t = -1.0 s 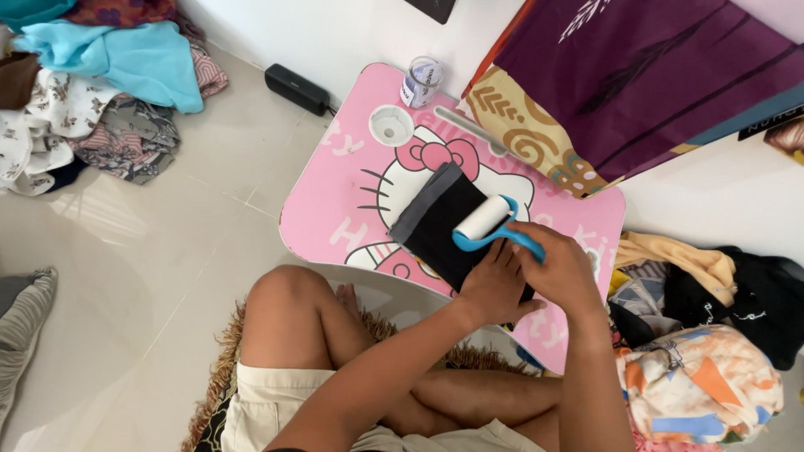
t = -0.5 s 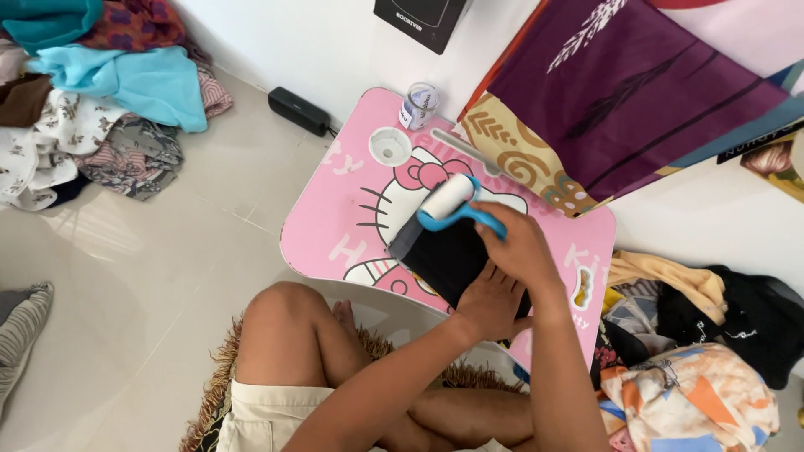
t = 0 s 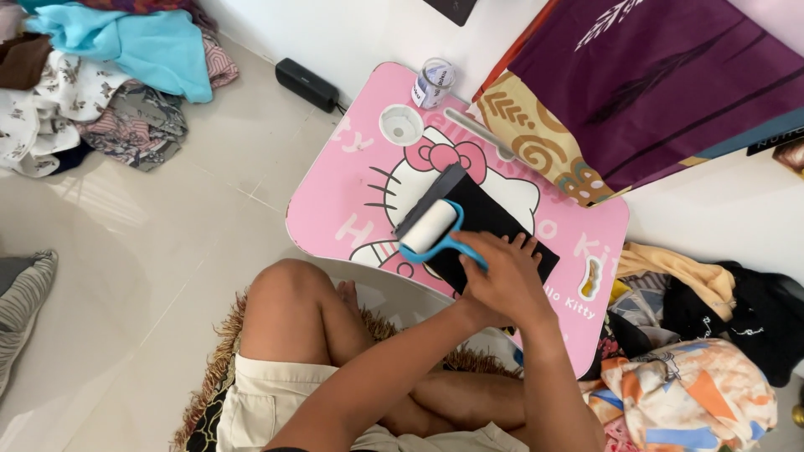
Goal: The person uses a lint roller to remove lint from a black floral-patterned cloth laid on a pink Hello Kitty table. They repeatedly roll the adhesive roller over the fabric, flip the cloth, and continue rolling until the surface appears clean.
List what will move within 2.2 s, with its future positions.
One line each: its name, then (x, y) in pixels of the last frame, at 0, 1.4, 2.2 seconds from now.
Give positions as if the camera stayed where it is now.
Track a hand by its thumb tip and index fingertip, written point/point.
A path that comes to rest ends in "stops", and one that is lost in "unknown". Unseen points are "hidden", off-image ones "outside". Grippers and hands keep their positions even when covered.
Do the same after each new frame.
blue-handled lint roller: (436, 235) (458, 195) (492, 218)
left hand: (460, 267)/(449, 239) (540, 314)/(531, 261) (458, 207)/(460, 175)
right hand: (465, 257)/(448, 236) (487, 217)/(473, 193) (520, 243)/(512, 219)

